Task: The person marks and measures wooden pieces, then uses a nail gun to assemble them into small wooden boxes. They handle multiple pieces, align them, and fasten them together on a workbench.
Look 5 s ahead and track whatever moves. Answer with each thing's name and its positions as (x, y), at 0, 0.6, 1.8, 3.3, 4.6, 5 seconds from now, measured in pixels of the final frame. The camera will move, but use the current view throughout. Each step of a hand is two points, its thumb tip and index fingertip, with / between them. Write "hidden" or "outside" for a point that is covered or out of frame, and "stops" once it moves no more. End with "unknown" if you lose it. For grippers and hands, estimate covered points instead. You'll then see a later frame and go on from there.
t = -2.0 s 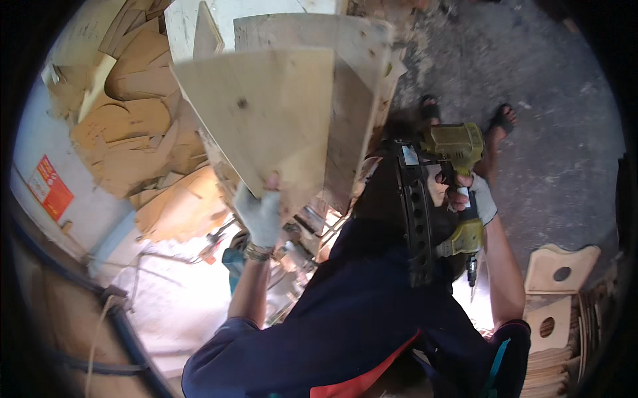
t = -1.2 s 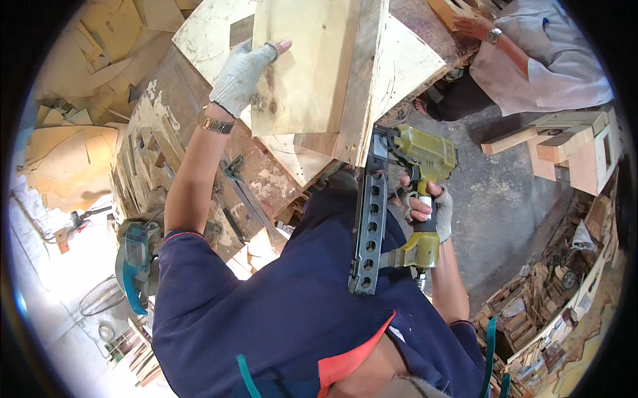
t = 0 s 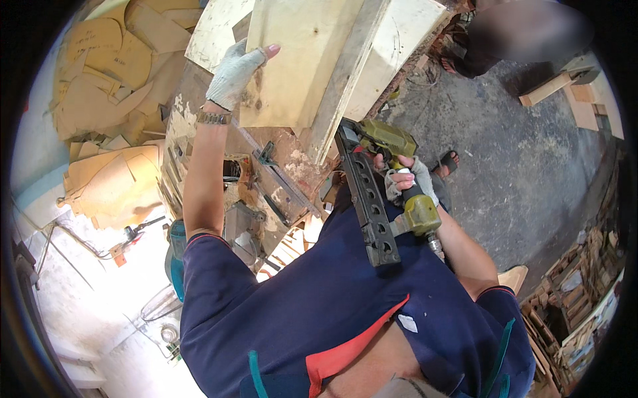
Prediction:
yellow-green pneumatic nail gun: (387, 179) (386, 175) (387, 169) (398, 167) (419, 151) (411, 153)
small plywood panel with a dark knot: (291, 58) (290, 56) (296, 70) (289, 92) (284, 100) (297, 109)
large grey plywood base board: (344, 80) (338, 79) (342, 95) (340, 111) (339, 107) (347, 120)
left hand: (278, 47)/(267, 54) (274, 50)/(266, 52) (275, 83)/(268, 77) (261, 124)/(259, 116) (269, 128)/(267, 123) (275, 144)/(274, 137)
right hand: (401, 156)/(377, 156) (404, 152)/(381, 152) (405, 148)/(380, 144) (416, 148)/(392, 139) (437, 141)/(415, 133) (424, 138)/(397, 130)

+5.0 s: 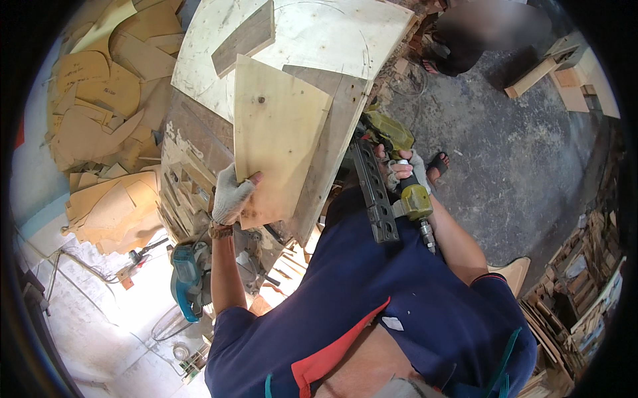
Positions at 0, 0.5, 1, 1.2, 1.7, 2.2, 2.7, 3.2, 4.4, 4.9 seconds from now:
yellow-green pneumatic nail gun: (391, 167) (391, 170) (451, 168) (464, 171) (461, 178) (468, 181) (463, 219) (462, 220) (460, 173) (465, 168)
small plywood panel with a dark knot: (276, 137) (275, 139) (256, 99) (276, 77) (282, 75) (271, 76) stops
large grey plywood base board: (329, 139) (326, 138) (294, 140) (294, 141) (290, 131) (327, 109) stops
small plywood panel, one side grey: (244, 38) (244, 38) (244, 38) (244, 38) (244, 38) (244, 38) (254, 37) (254, 47) (295, 80) (329, 110)
left hand: (259, 174)/(258, 166) (258, 176)/(256, 169) (259, 105)/(268, 102) (288, 85)/(256, 65) (284, 63)/(267, 66) (255, 58)/(250, 53) (254, 51)/(236, 32) (249, 57)/(230, 47) (297, 104)/(281, 107) (339, 120)/(323, 98)
right hand: (403, 151)/(376, 145) (405, 151)/(381, 146) (470, 164)/(454, 152) (482, 172)/(467, 159) (481, 183)/(463, 168) (480, 188)/(466, 173) (476, 208)/(468, 194) (472, 216)/(464, 202) (479, 171)/(465, 160) (481, 169)/(470, 156)

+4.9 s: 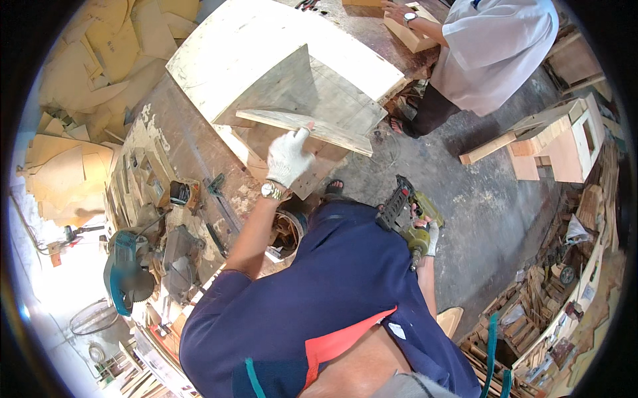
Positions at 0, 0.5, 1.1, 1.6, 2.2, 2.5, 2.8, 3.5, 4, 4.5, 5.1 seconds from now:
small plywood panel, one side grey: (307, 137) (328, 111) (320, 125) (322, 125) stops
left hand: (312, 149)/(305, 125) (310, 124)/(314, 104) (317, 126)/(316, 106) (320, 127)/(318, 106) (322, 126)/(323, 105) (325, 127)/(323, 108) (323, 127)/(324, 106) (323, 125)/(322, 108) (322, 125)/(323, 108) (323, 125)/(322, 108) (323, 126)/(320, 113)

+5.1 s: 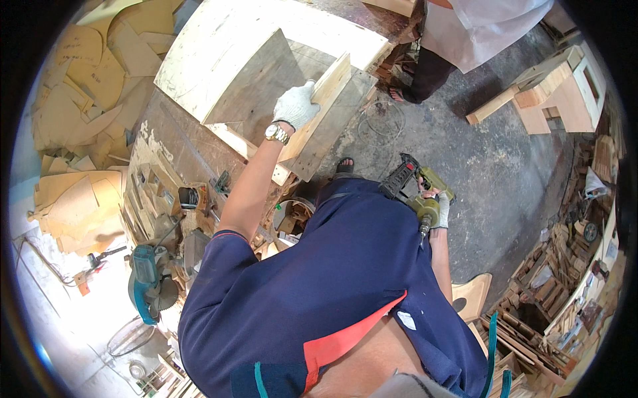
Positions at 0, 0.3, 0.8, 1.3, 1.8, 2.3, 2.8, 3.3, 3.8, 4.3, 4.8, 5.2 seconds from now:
yellow-green pneumatic nail gun: (417, 189) (417, 189) (416, 190) (415, 190) (416, 142) (375, 143) (362, 127) (361, 134) (373, 156) (405, 167) (374, 147) (355, 139)
small plywood panel, one side grey: (318, 106) (319, 105) (318, 106) (318, 105) (319, 104) (319, 104) (324, 97) (324, 106) (322, 119) (307, 119) (260, 113) (246, 111)
left hand: (315, 105)/(309, 92) (317, 105)/(311, 93) (315, 106)/(310, 92) (316, 107)/(311, 86) (314, 109)/(308, 88) (310, 117)/(303, 94) (313, 117)/(307, 97) (312, 122)/(306, 100) (308, 135)/(303, 118) (297, 137)/(290, 124) (268, 146)/(256, 134) (258, 148)/(244, 138)
right hand: (435, 189)/(423, 182) (434, 189)/(423, 181) (434, 190)/(429, 184) (433, 189)/(427, 183) (423, 137)/(419, 132) (373, 128)/(371, 132) (351, 122)/(353, 122) (348, 127)/(354, 128) (366, 146)/(369, 148) (404, 182)/(413, 169) (388, 148)/(373, 146) (367, 139)/(353, 139)

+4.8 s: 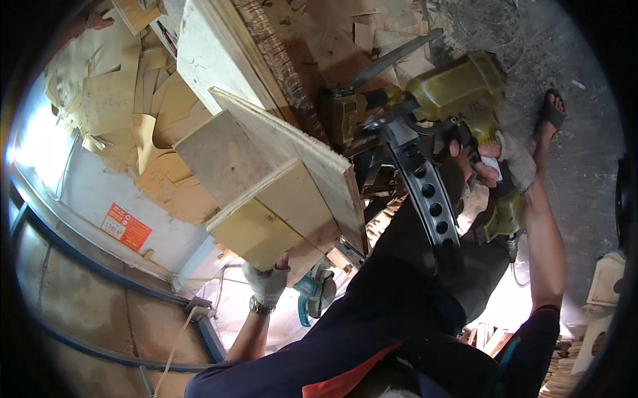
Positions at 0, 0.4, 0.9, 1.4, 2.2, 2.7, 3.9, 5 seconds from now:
yellow-green pneumatic nail gun: (454, 149) (410, 151) (410, 158) (410, 176) (412, 187) (412, 193) (454, 259) (361, 360)
large grey plywood base board: (304, 169) (304, 169) (304, 169) (304, 169) (304, 169) (304, 169) (324, 181) (288, 167)
small plywood panel, one side grey: (261, 219) (249, 229) (252, 227) (251, 223) (246, 227) (243, 228) (279, 203) (225, 244)
left hand: (286, 253)/(270, 247) (280, 258)/(266, 253) (282, 257)/(267, 252) (282, 255)/(264, 248) (279, 256)/(263, 250) (277, 257)/(260, 251) (287, 261)/(277, 260) (201, 252)/(199, 218)
right hand: (482, 146)/(457, 138) (433, 136)/(409, 145) (436, 142)/(408, 150) (430, 162)/(408, 181) (429, 177)/(407, 197) (428, 185)/(406, 202) (483, 243)/(456, 237) (346, 386)/(354, 352)

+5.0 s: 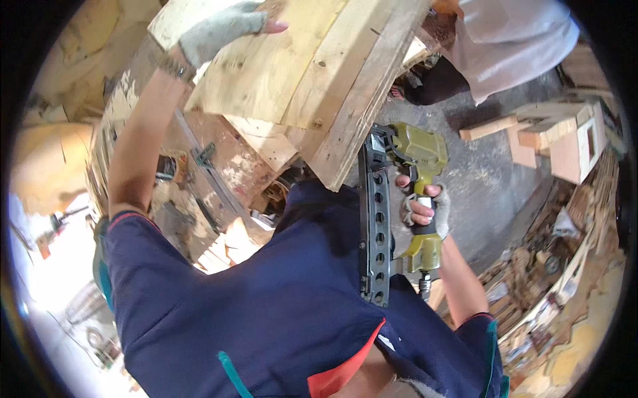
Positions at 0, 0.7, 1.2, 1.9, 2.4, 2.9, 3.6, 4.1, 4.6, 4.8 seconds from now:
yellow-green pneumatic nail gun: (402, 199) (394, 209) (392, 211) (392, 216) (402, 216) (404, 217) (410, 207) (409, 206) (411, 202) (416, 199)
large grey plywood base board: (354, 85) (361, 81) (357, 86) (361, 91) (373, 102) stops
small plywood panel, one side grey: (274, 60) (311, 58) (320, 56) (318, 62) (328, 69) (327, 66) stops
left hand: (279, 33)/(280, 21) (312, 40)/(309, 16) (315, 41)/(313, 18) (319, 40)/(320, 18) (326, 38)/(329, 18) (326, 39)/(330, 16) (319, 40)/(324, 9) (317, 40)/(319, 10) (314, 44)/(311, 16) (317, 48)/(305, 17)
right hand: (431, 187)/(410, 180) (411, 190)/(393, 184) (406, 192)/(385, 183) (403, 197)/(376, 185) (412, 203)/(365, 188) (413, 205)/(365, 189) (418, 195)/(381, 178) (417, 187)/(390, 173) (422, 183)/(407, 171) (428, 181)/(411, 165)

